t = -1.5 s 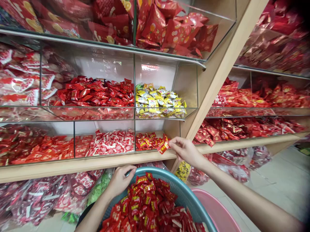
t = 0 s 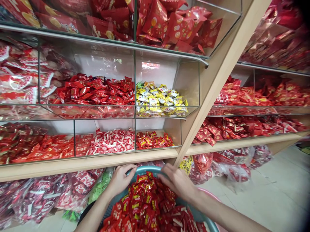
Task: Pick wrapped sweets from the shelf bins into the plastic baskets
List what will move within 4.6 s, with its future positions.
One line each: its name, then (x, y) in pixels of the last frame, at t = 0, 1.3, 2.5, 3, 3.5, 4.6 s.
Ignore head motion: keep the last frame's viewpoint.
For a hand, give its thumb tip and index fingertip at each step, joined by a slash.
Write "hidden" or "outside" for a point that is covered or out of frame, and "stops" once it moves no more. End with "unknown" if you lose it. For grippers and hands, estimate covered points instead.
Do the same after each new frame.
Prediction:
small red and yellow sweet: hidden hidden hidden hidden (163, 136) (168, 180)
right hand: (161, 174)/(162, 175) (163, 141)/(163, 140) (165, 178)/(163, 177) (167, 137)/(162, 138) (166, 139)/(163, 141) (169, 175)/(168, 176)

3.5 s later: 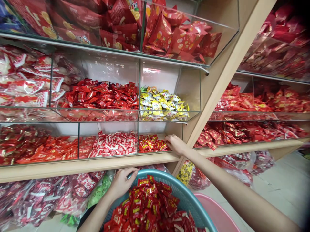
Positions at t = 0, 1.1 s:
blue plastic basket: (156, 210) (155, 216)
small red and yellow sweet: (165, 140) (170, 184)
right hand: (167, 142)/(165, 144) (171, 179)/(170, 180)

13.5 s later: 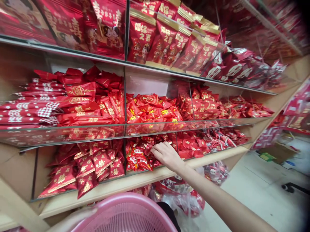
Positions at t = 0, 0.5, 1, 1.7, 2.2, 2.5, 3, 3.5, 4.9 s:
dark red gold-edged sweet: hidden (161, 147) (136, 191) outside outside outside outside outside outside
right hand: (154, 153)/(152, 152) (157, 145)/(156, 148) (153, 189)/(154, 197) (129, 230)/outside (135, 225)/outside (138, 229)/outside outside outside unknown

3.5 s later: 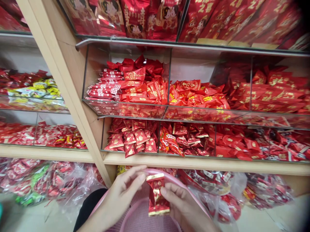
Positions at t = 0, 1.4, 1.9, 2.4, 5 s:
pink plastic basket: (149, 214) hidden (166, 208) (162, 193) (153, 208)
dark red gold-edged sweet: (157, 195) (155, 206) (154, 197) stops
left hand: (146, 178)/(151, 169) (154, 204)/(156, 198) (150, 180)/(153, 171) (145, 170)/(149, 168) (146, 167)/(156, 165)

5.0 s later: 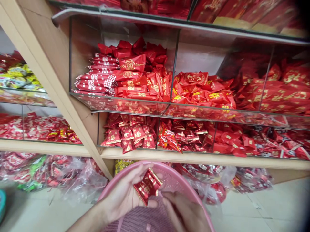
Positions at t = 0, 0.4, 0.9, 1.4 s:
dark red gold-edged sweet: (148, 186) (146, 172) (131, 174) (142, 177)
left hand: (144, 166)/(154, 163) (145, 174)/(143, 162) (127, 175)/(129, 171) (139, 175)/(146, 173)
right hand: (165, 198)/(158, 196) (147, 208)/(143, 203) (174, 179)/(169, 179) (157, 186)/(152, 177)

